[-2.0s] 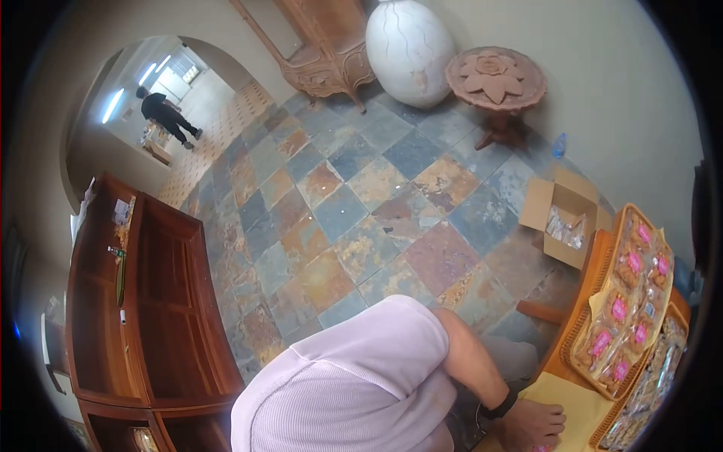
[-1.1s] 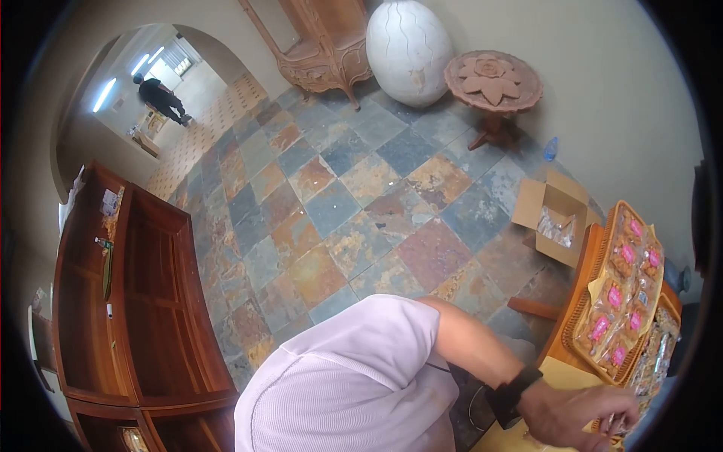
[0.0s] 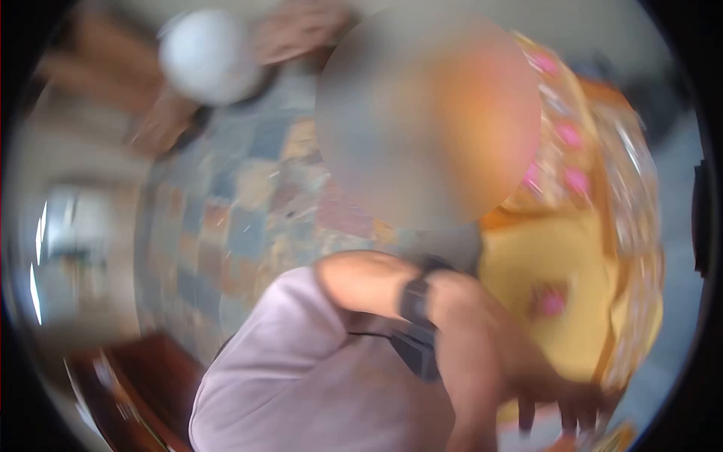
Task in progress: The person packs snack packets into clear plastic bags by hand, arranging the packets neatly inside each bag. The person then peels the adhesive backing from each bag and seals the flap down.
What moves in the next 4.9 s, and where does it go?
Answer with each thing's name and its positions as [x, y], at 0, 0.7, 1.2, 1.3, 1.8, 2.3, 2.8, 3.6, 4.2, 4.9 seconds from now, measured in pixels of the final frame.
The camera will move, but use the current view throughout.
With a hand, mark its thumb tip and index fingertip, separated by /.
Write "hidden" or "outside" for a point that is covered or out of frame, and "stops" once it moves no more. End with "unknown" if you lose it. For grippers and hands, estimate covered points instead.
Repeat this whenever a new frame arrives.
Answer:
snack packet with pink label: [550, 302] [550, 302] [550, 302] [550, 302] [550, 302] [550, 302] [557, 301] [573, 317] [575, 318] [568, 263]
snack packet with pink label: [529, 183] [536, 181] [530, 172] [530, 175] [548, 187] [562, 215] [525, 297] [559, 304] [576, 351] [576, 351]
clear plastic bag with adhesive flap: hidden [522, 432] [522, 432] [522, 432] [522, 432] [522, 432] [522, 432] [522, 432] [525, 445] outside
left hand: [527, 425]/[591, 386] [536, 197]/[545, 160] [524, 191]/[529, 152] [524, 193]/[531, 153] [551, 169]/[550, 157] [561, 192]/[561, 179] [516, 285]/[528, 269] [519, 293]/[544, 270] [531, 365]/[568, 347] [549, 366]/[566, 364]
right hand: [497, 331]/[505, 323] [510, 365]/[520, 362] [511, 368]/[521, 366] [511, 368]/[520, 365] [511, 365]/[520, 363] [511, 364]/[521, 361] [530, 325]/[560, 306] [537, 348]/[569, 334] [490, 446]/[499, 449] outside

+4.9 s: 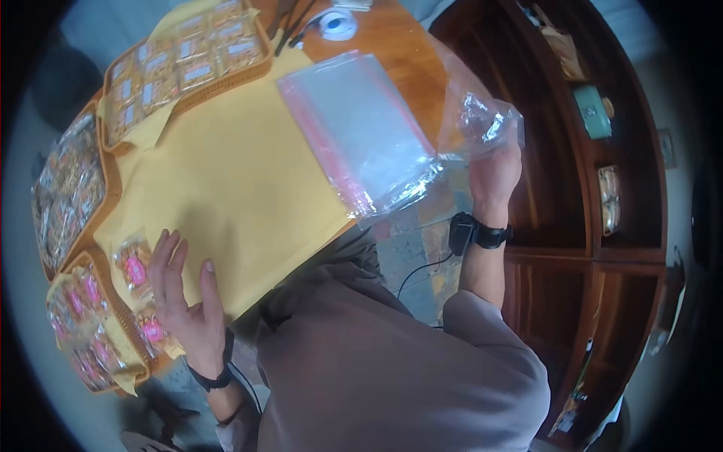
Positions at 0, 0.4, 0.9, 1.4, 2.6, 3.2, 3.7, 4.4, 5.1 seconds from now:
snack packet with pink label: [134, 269] [134, 269] [134, 269] [134, 269] [134, 269] [136, 274] [160, 247] [287, 338] [276, 231]
clear plastic bag with adhesive flap: [477, 107] [336, 125] [196, 214] [201, 238] [206, 287] [227, 313] [237, 303] [192, 282] [224, 226]
left hand: [200, 266]/[185, 244] [281, 198]/[274, 173] [169, 286]/[170, 281] [181, 311]/[166, 299] [176, 324]/[159, 309] [201, 354]/[194, 350] [205, 337]/[199, 332] [113, 289]/[117, 288] [232, 301]/[220, 294]
right hand: [511, 118]/[488, 101] [399, 159]/[357, 157] [273, 257]/[261, 210] [263, 262]/[248, 203] [264, 319]/[247, 313] [143, 292]/[120, 264] [162, 273]/[140, 231] [209, 369]/[135, 319] [311, 256]/[299, 210]

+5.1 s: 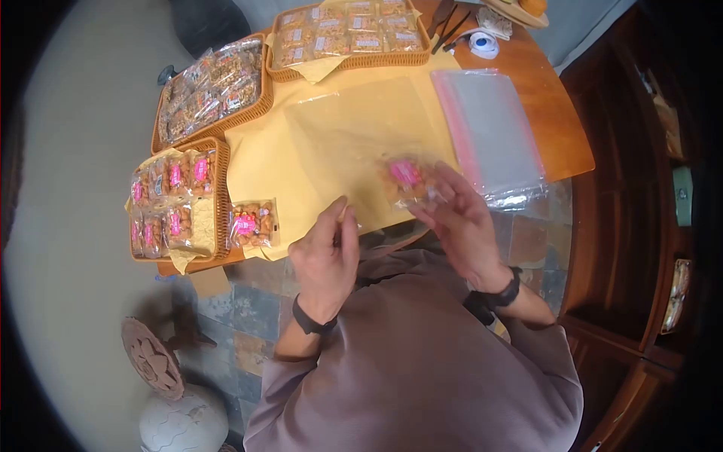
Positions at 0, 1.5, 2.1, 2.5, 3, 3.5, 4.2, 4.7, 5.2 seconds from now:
snack packet with pink label: [407, 177] [397, 112] stops
snack packet with pink label: [252, 224] [252, 224] [252, 223] [260, 221] [274, 226] [370, 256] [334, 138] [338, 154] [324, 142]
clear plastic bag with adhesive flap: [367, 153] [367, 147] [361, 160] [361, 160] [365, 164] [354, 164] [355, 161] [350, 169] [352, 167]
left hand: [348, 212]/[342, 200] [349, 221]/[345, 207] [245, 231]/[229, 226] [285, 239]/[243, 218] [279, 254]/[271, 237] [359, 279]/[355, 272] [381, 201]/[359, 155] [372, 191]/[346, 153] [361, 182]/[329, 147]
right hand: [432, 202]/[433, 164] [345, 182]/[352, 140] [414, 229]/[407, 210] [425, 216]/[414, 184] [411, 190]/[415, 184] [394, 186]/[397, 180] [379, 212]/[377, 201] [370, 215]/[373, 166] [375, 204]/[389, 154]

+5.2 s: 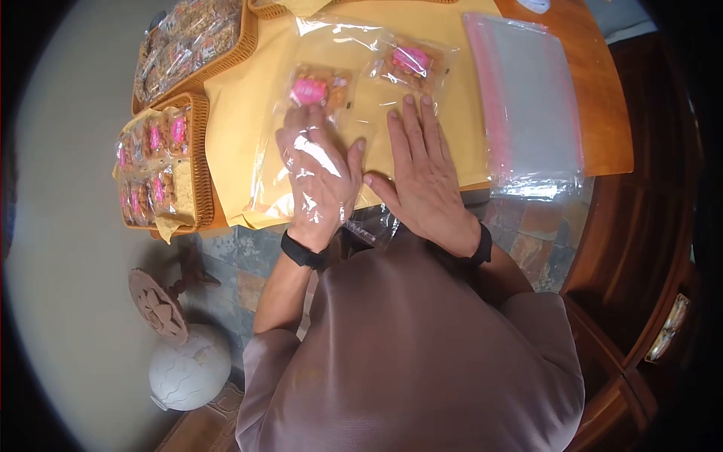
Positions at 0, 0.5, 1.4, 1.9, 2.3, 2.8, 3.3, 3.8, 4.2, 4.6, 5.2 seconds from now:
snack packet with pink label: [316, 92] [339, 54] [342, 45] stops
snack packet with pink label: [162, 191] [162, 191] [162, 191] [162, 191] [162, 191] [160, 189] [148, 193] [198, 244] [307, 266] [341, 167] [369, 147]
clear plastic bag with adhesive flap: [350, 124] [355, 122] [353, 121] [360, 128] [324, 140] [341, 136] [345, 137] [342, 135] [336, 142] [326, 145] [344, 133]
left hand: [359, 145]/[318, 102] [364, 141]/[337, 88] [359, 150]/[334, 98] [340, 195]/[308, 148] [243, 233]/[232, 221] [175, 196]/[155, 188] [148, 201]/[141, 199] [165, 256]/[178, 241] [282, 261]/[293, 238] [344, 228]/[343, 186] [360, 184]/[331, 134]
right hand: [374, 176]/[397, 115] [374, 175]/[396, 117] [379, 168]/[406, 112] [381, 141]/[401, 76] [387, 221]/[384, 162] [377, 245]/[353, 195] [374, 232]/[355, 199] [379, 214]/[365, 197] [366, 193]/[361, 184] [361, 203]/[352, 193] [368, 214]/[364, 189]

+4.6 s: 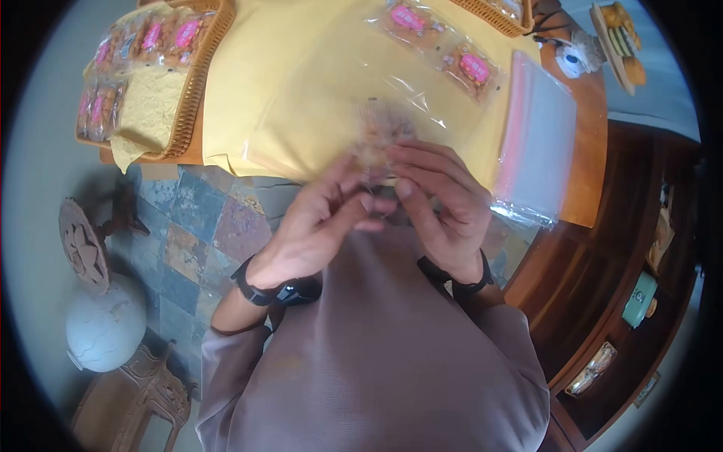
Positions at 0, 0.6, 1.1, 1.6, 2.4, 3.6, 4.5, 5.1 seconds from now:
snack packet with pink label: [382, 136] [408, 127] [420, 142] [431, 132] [437, 126] [436, 115] stops
snack packet with pink label: [86, 111] [86, 111] [86, 111] [86, 111] [86, 111] [86, 111] [90, 107] [134, 158]
left hand: [364, 200]/[367, 157] [384, 161]/[373, 99] [395, 169]/[386, 123] [399, 162]/[393, 135] [395, 162]/[388, 110] [141, 133]/[126, 113] [87, 106]/[85, 107] [101, 167]/[107, 167]
right hand: [402, 180]/[400, 166] [408, 193]/[418, 166] [478, 144]/[489, 115] [494, 150]/[502, 121] [472, 152]/[497, 124] [495, 147]/[508, 126] [485, 148]/[503, 128] [481, 151]/[498, 130]

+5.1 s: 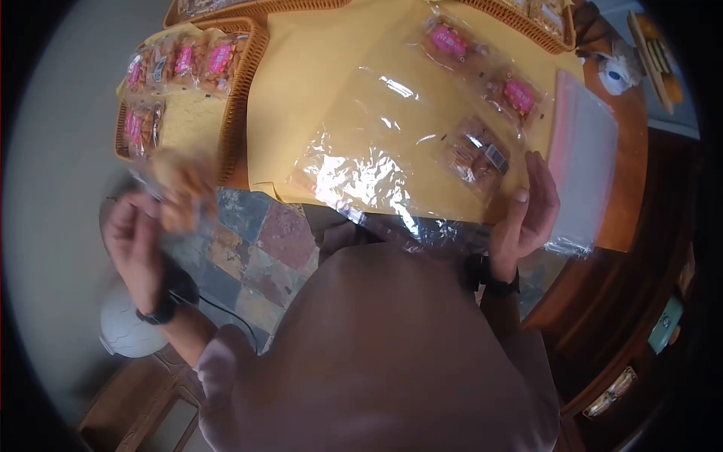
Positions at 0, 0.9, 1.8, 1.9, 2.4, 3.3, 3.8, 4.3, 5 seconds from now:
snack packet with pink label: [477, 156] [477, 156] [477, 156] [477, 156] [477, 156] [477, 156] [477, 156] [477, 156] [496, 154]
snack packet with pink label: [179, 190] [365, 250] [410, 170] [403, 154] [418, 109] [432, 78] [437, 85] [445, 86] [439, 97]
clear plastic bag with adhesive flap: [412, 141] [423, 134] [446, 138] [446, 140] [441, 139] [433, 133] [434, 133] [438, 133] [440, 139]
left hand: [146, 201]/[152, 200] [342, 236]/[344, 238] [385, 175]/[390, 165] [374, 162]/[377, 154] [419, 136]/[398, 115] [418, 143]/[393, 90] [434, 153]/[420, 100] [435, 154]/[455, 114] [446, 172]/[455, 129]
right hand: [520, 188]/[539, 165] [435, 206]/[442, 200] [450, 215]/[454, 204] [447, 215]/[451, 204] [446, 225]/[457, 203] [454, 188]/[482, 146] [459, 187]/[484, 148] [465, 184]/[486, 152] [507, 177]/[523, 161]

